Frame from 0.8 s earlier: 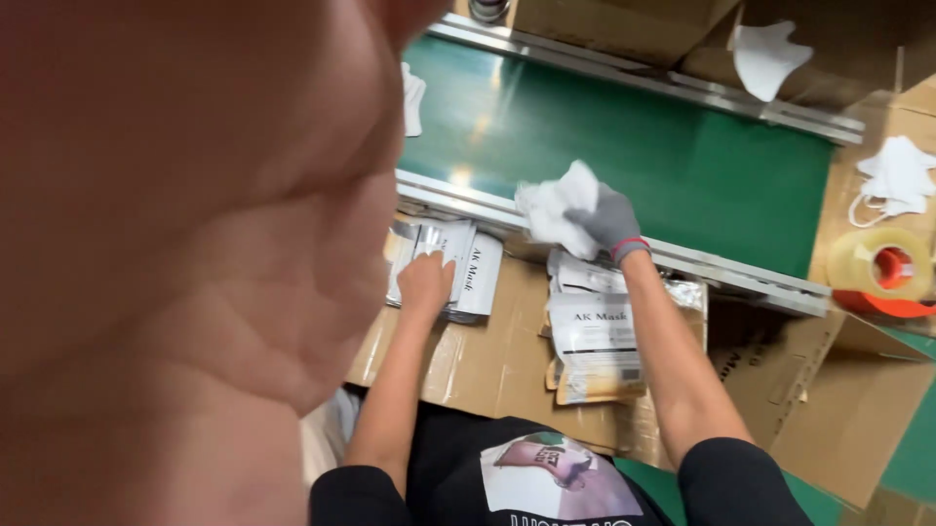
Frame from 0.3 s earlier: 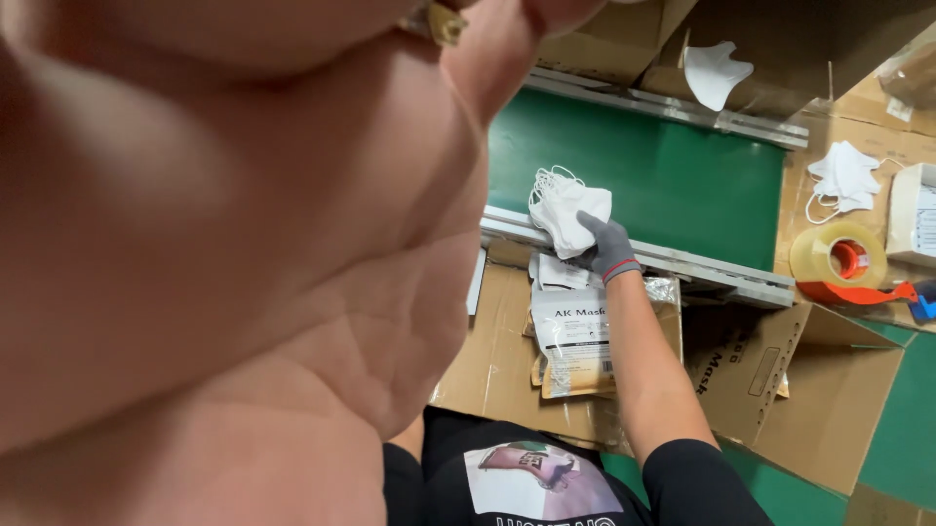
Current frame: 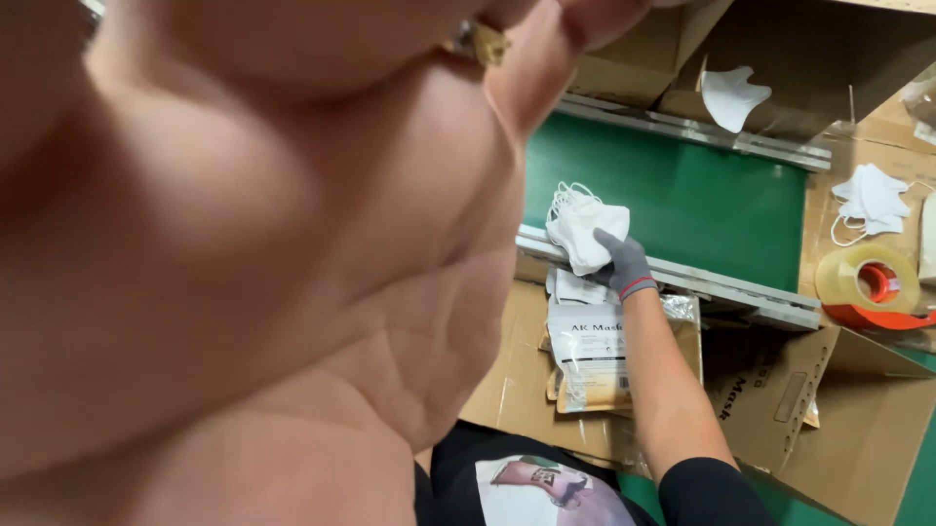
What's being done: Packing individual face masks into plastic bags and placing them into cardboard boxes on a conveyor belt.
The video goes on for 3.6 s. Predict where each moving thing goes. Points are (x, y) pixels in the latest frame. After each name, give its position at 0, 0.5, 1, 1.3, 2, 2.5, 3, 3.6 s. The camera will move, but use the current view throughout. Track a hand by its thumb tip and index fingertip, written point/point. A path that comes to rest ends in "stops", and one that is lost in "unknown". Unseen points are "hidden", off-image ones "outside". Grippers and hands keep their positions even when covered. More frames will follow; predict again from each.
stack of white face masks: (585, 229) (516, 265) (514, 253) hidden hidden hidden hidden hidden
AK Mask plastic bag: hidden hidden hidden (543, 207) (540, 248) (536, 283) (580, 264) (569, 322)
left hand: (431, 267)/(411, 251) (390, 292)/(369, 267) (409, 337)/(388, 304) (407, 349)/(385, 309) (417, 375)/(394, 322) (442, 395)/(417, 331) (577, 342)/(550, 263) (580, 369)/(565, 293)
right hand: (599, 231)/(596, 226) (502, 250)/(489, 247) (506, 251)/(526, 233) (536, 235)/(538, 230) (540, 247)/(541, 244) (534, 246)/(541, 252) (587, 293)/(594, 278) (634, 303)/(633, 298)

